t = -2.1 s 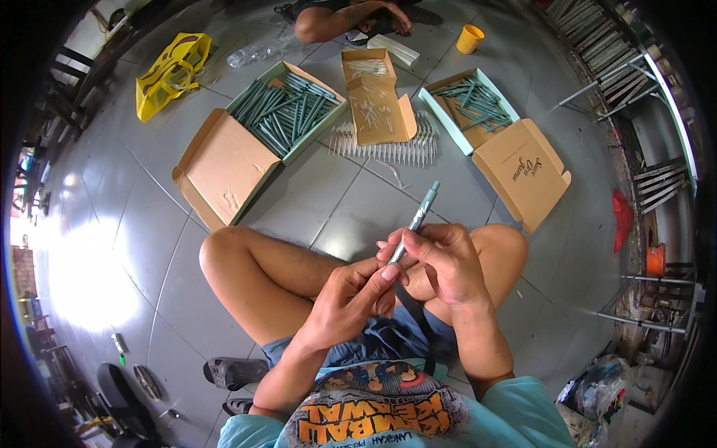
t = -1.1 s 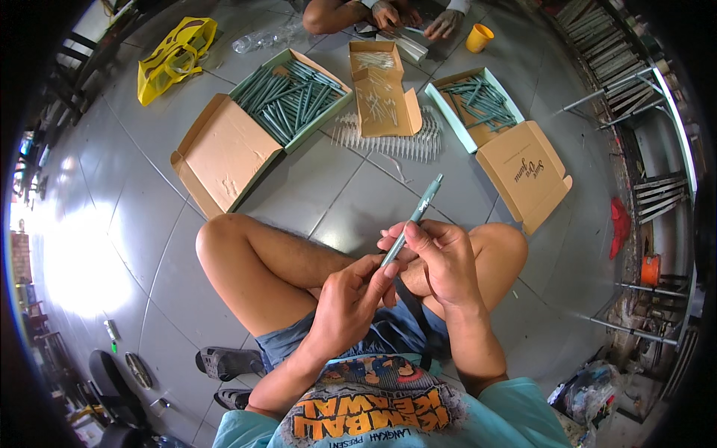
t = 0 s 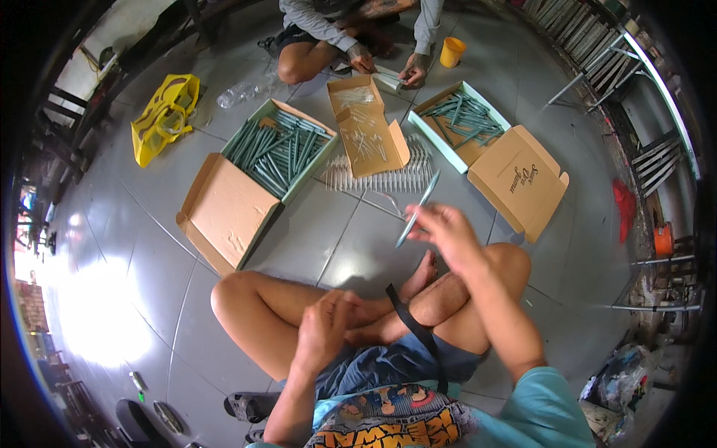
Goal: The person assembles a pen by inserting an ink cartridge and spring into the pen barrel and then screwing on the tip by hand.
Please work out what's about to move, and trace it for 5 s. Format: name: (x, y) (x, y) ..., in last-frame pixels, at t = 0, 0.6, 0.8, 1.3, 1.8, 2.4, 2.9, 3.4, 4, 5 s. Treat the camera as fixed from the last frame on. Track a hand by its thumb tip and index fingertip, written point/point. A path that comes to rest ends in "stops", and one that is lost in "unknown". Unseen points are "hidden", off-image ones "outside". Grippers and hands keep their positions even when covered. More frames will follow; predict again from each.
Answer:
thin ink cartridge in clear plastic wrapper: hidden hidden hidden hidden (358, 214) (382, 262) (436, 233) (395, 300) (382, 304) hidden
left hand: (350, 300)/(354, 302) (310, 267)/(300, 265) (315, 262)/(306, 260) (314, 263)/(307, 261) (331, 224)/(338, 222) (373, 281)/(369, 275) (349, 321)/(343, 320) (384, 328)/(385, 320) (378, 322)/(375, 318) (374, 333)/(373, 326)
right hand: (418, 210)/(408, 213) (422, 155)/(427, 156) (387, 165)/(393, 163) (382, 161)/(385, 163) (361, 225)/(362, 225) (381, 267)/(377, 266) (435, 231)/(429, 232) (406, 284)/(400, 283) (389, 295)/(376, 299) (456, 232)/(443, 226)

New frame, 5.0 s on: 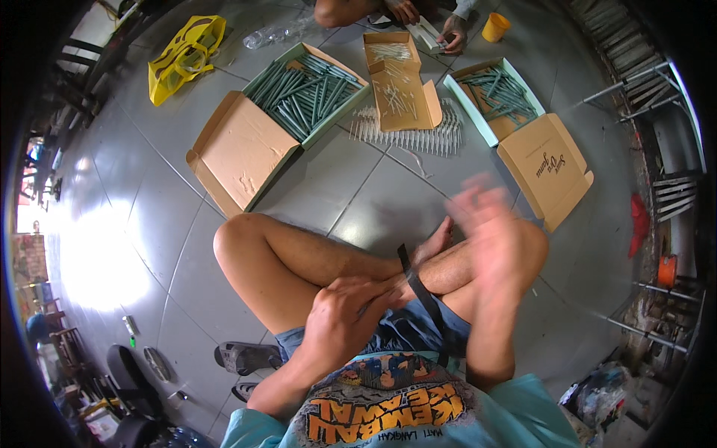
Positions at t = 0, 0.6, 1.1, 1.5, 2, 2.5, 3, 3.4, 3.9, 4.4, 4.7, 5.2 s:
thin ink cartridge in clear plastic wrapper: hidden (351, 318) (403, 270) (353, 300) (398, 265) (413, 247) (351, 296) (401, 245) (397, 253) (411, 263) (418, 273) (424, 278)
left hand: (388, 293)/(387, 286) (371, 310)/(371, 304) (395, 282)/(394, 278) (349, 315)/(354, 313) (385, 283)/(383, 277) (393, 273)/(393, 250) (351, 312)/(353, 309) (384, 269)/(382, 255) (387, 245)/(392, 231) (393, 258)/(404, 254) (403, 266)/(410, 254) (411, 274)/(416, 263)
right hand: (486, 200)/(472, 191) (539, 189)/(524, 185) (402, 265)/(393, 262) (565, 204)/(547, 191) (406, 262)/(397, 257) (413, 243)/(403, 244) (537, 205)/(522, 204) (417, 230)/(398, 219) (401, 249)/(407, 249) (428, 267)/(422, 258) (430, 277)/(422, 270) (434, 282)/(426, 275)

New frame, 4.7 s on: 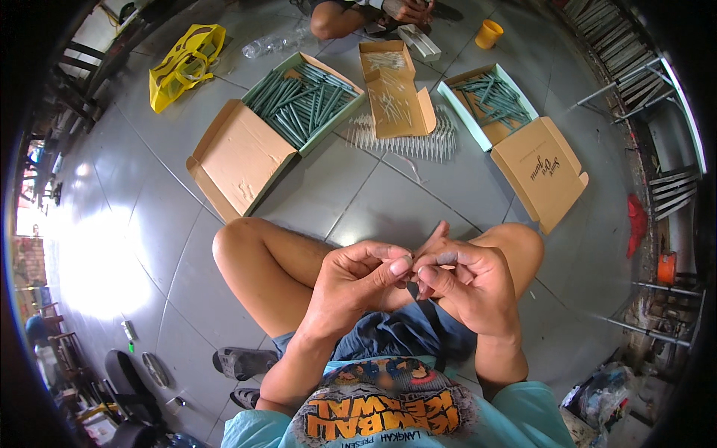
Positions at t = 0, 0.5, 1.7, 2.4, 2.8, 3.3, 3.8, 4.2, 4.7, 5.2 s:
left hand: (397, 264)/(404, 253) (405, 272)/(410, 262) (402, 276)/(410, 271) stops

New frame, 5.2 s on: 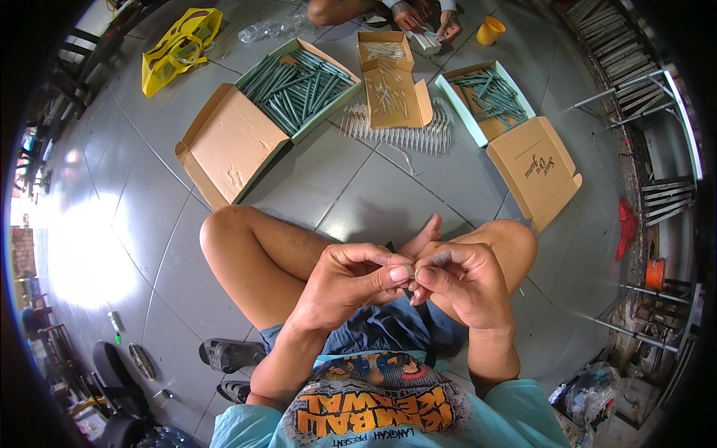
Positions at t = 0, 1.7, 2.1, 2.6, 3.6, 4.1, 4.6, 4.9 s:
thin ink cartridge in clear plastic wrapper: (413, 274) (413, 272) (418, 260) (410, 263) (404, 261) (401, 252) (388, 243) (399, 245)
left hand: (397, 271)/(406, 268) (396, 268)/(404, 262) (386, 252)/(385, 237) (403, 271)/(400, 258) (394, 261)/(395, 259) (373, 247)/(387, 252) (353, 237)/(371, 242) (366, 243)/(381, 245)
right hand: (421, 275)/(412, 276) (422, 271)/(415, 273) (423, 262)/(416, 262) (417, 260)/(419, 260) (411, 262)/(416, 260) (418, 259)/(416, 258) (430, 250)/(424, 255) (422, 256)/(417, 251)

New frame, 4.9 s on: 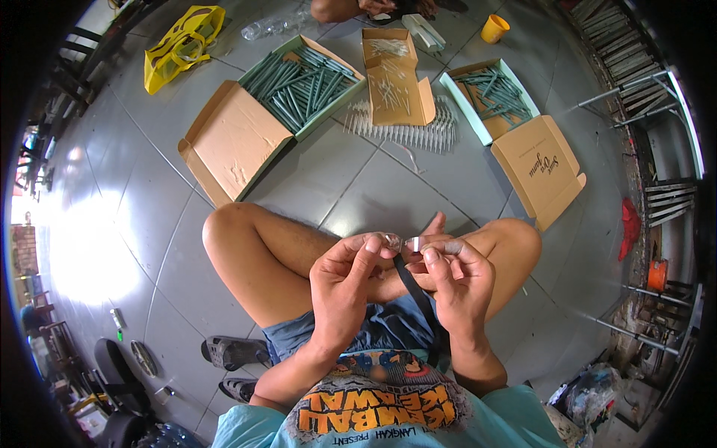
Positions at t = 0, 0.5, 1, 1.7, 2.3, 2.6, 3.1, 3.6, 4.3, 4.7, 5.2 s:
thin ink cartridge in clear plastic wrapper: (403, 243) (402, 242) (409, 239) (408, 248) (392, 265) (391, 272) (403, 256) (383, 255) (378, 255) (378, 253) (366, 269)
left hand: (370, 241)/(386, 243) (386, 259)/(388, 238) (388, 273)/(378, 225) (393, 248)/(362, 208) (392, 264)/(354, 212) (381, 266)/(339, 212) (370, 252)/(368, 226) (380, 246)/(381, 253) (368, 247)/(371, 253) (372, 248)/(375, 244) (370, 254)/(377, 264)
right hand: (426, 254)/(422, 250) (421, 255)/(417, 250) (419, 260)/(420, 254) (407, 264)/(425, 233) (394, 280)/(399, 274) (393, 289)/(397, 289) (409, 277)/(409, 278) (397, 272)/(397, 257) (385, 276)/(378, 263) (380, 265)/(378, 252) (383, 287)/(375, 276)

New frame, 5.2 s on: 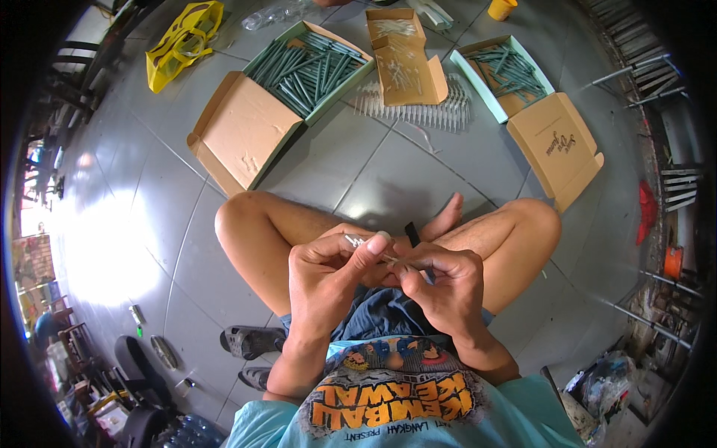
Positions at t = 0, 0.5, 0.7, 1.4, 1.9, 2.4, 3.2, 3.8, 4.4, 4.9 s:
thin ink cartridge in clear plastic wrapper: (381, 254) (376, 260) (372, 261) (375, 267) (396, 245) (382, 279) (373, 282) (365, 283) (366, 292) (420, 264)
left hand: (384, 238)/(391, 249) (365, 243)/(369, 253) (341, 235)/(350, 246) (383, 278)/(383, 263) (390, 258)/(390, 251) (388, 291)/(385, 279) (379, 292)/(378, 283) (364, 292)/(364, 282) (362, 301)/(375, 288) (292, 255)/(290, 242)
right hand: (399, 272)/(391, 261) (408, 281)/(400, 276) (412, 283)/(404, 280) (389, 273)/(390, 259) (415, 245)/(407, 244) (409, 291)/(403, 279) (414, 289)/(409, 289) (397, 299)/(392, 283) (416, 293)/(416, 288) (456, 270)/(452, 269)

